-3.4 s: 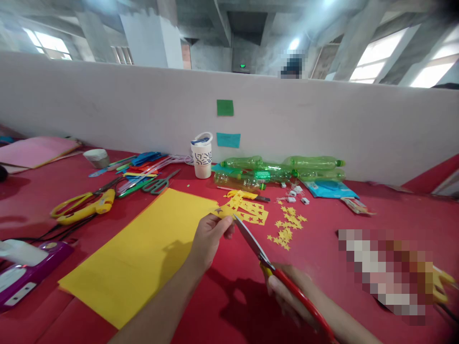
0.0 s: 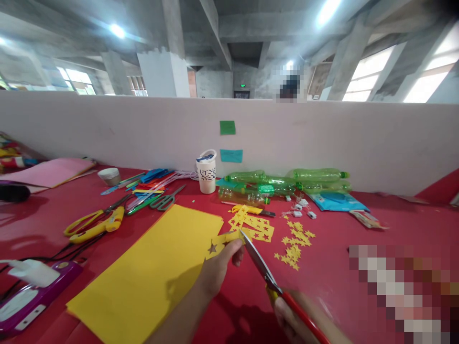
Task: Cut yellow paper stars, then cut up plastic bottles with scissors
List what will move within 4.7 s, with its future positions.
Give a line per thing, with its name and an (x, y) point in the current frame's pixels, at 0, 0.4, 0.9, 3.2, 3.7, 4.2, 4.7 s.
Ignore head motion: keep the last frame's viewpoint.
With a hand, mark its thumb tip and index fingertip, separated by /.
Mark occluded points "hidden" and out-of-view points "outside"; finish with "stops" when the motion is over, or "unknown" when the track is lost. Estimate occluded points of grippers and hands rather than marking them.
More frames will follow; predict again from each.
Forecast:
yellow paper strip with star cutouts: (223, 242) (224, 233) (232, 225) (233, 227) stops
left hand: (239, 239)/(241, 259) (235, 237)/(237, 251) (235, 235)/(238, 243) (235, 238)/(236, 243) (237, 237)/(236, 246) (236, 235)/(232, 244) (235, 238)/(228, 246)
right hand: (274, 297)/(277, 321) (276, 295)/(281, 317) (277, 298)/(273, 304) unknown

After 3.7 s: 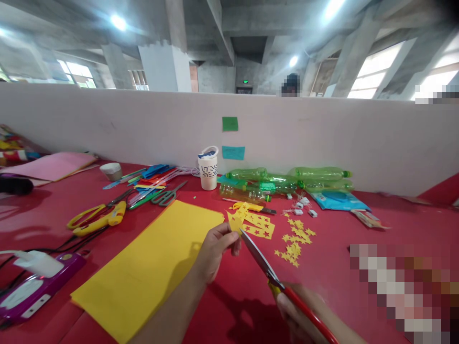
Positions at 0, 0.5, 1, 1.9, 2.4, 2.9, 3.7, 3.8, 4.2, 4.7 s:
yellow paper strip with star cutouts: (235, 223) (237, 224) (237, 225) (234, 223) (234, 226) (235, 226) (239, 224) (239, 224) (241, 224) (243, 229)

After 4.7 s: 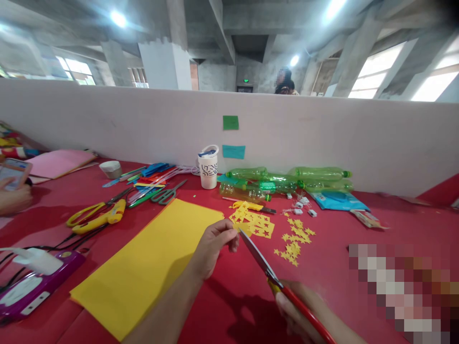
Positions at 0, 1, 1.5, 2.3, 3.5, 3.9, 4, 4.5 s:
left hand: (236, 230)/(235, 238) (235, 233)/(231, 239) (235, 232)/(231, 239) (238, 234)/(237, 248) (241, 234)/(239, 249) (240, 234)/(239, 248) (240, 234)/(240, 248) (236, 229)/(237, 239)

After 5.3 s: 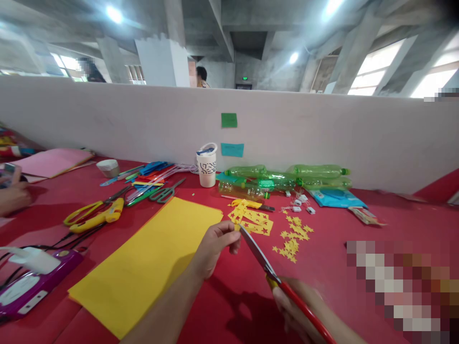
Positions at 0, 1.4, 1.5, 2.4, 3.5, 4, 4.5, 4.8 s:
yellow paper strip with star cutouts: (245, 227) (251, 240) (251, 241) (242, 234) (240, 233) (237, 228) (238, 225) (239, 224)

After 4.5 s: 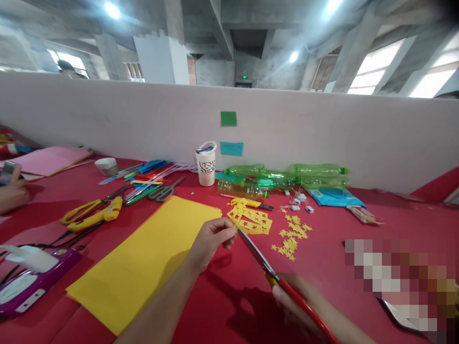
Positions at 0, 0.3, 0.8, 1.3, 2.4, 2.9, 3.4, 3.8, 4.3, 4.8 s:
scissors with red and yellow handles: (270, 271) (268, 269) (268, 270) (269, 272) (316, 235) (327, 232) (326, 234) (323, 233) (317, 232) (284, 242)
yellow paper strip with star cutouts: (237, 224) (239, 222) (241, 223) (242, 224) (270, 231) (270, 231) (277, 234) (259, 213) hidden hidden
left hand: (235, 229)/(233, 238) (236, 230)/(234, 239) (238, 230)/(236, 240) (237, 230)/(235, 239) (260, 237)/(256, 248) (296, 246)/(290, 251) (257, 246)/(256, 246) (246, 224)/(249, 211) (246, 213)/(247, 204) (242, 202)/(243, 201)
right hand: (272, 284)/(285, 305) (273, 285)/(282, 305) (269, 283)/(278, 305) (270, 283)/(283, 303) (310, 240)/(303, 258) (318, 235)/(310, 248) (315, 237)/(306, 250) (312, 237)/(305, 250) (307, 237)/(303, 254) (280, 253)/(293, 264)

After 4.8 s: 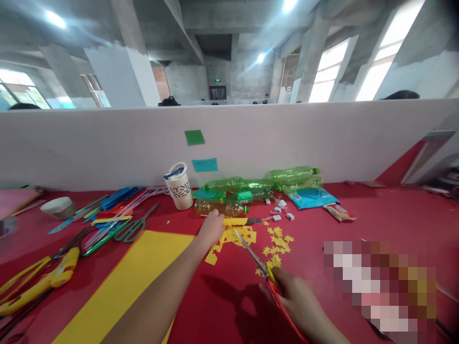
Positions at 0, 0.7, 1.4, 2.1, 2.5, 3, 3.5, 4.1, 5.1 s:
scissors with red and yellow handles: (265, 270) (288, 254) (303, 246) (300, 246) (300, 246) (314, 252) (320, 257) stops
yellow and black utility knife: (238, 222) (215, 201) (243, 248) (231, 258) (240, 265) (240, 271) (264, 274) (276, 275) (277, 268)
smartphone: (364, 289) (364, 289) (364, 289) (364, 287) (334, 247) (339, 249) stops
yellowish plastic bottle with green cap: (220, 207) (220, 207) (220, 207) (220, 207) (220, 207) (220, 207) (220, 207) (222, 209) (226, 274)
left hand: (222, 225)/(223, 223) (214, 218)/(215, 220) (237, 269)/(243, 277) (227, 279)/(234, 281) (235, 287)/(243, 290) (237, 292)/(244, 298) (262, 291)/(276, 332) (212, 215)/(214, 202) (232, 258)/(241, 273)
right hand: (263, 284)/(277, 293) (294, 266)/(304, 276) (304, 255)/(309, 257) (373, 310)/(384, 288) (337, 263)/(347, 251) (326, 277)/(321, 260) (266, 275)/(254, 272) (272, 275)/(274, 288) (271, 277)/(273, 279)

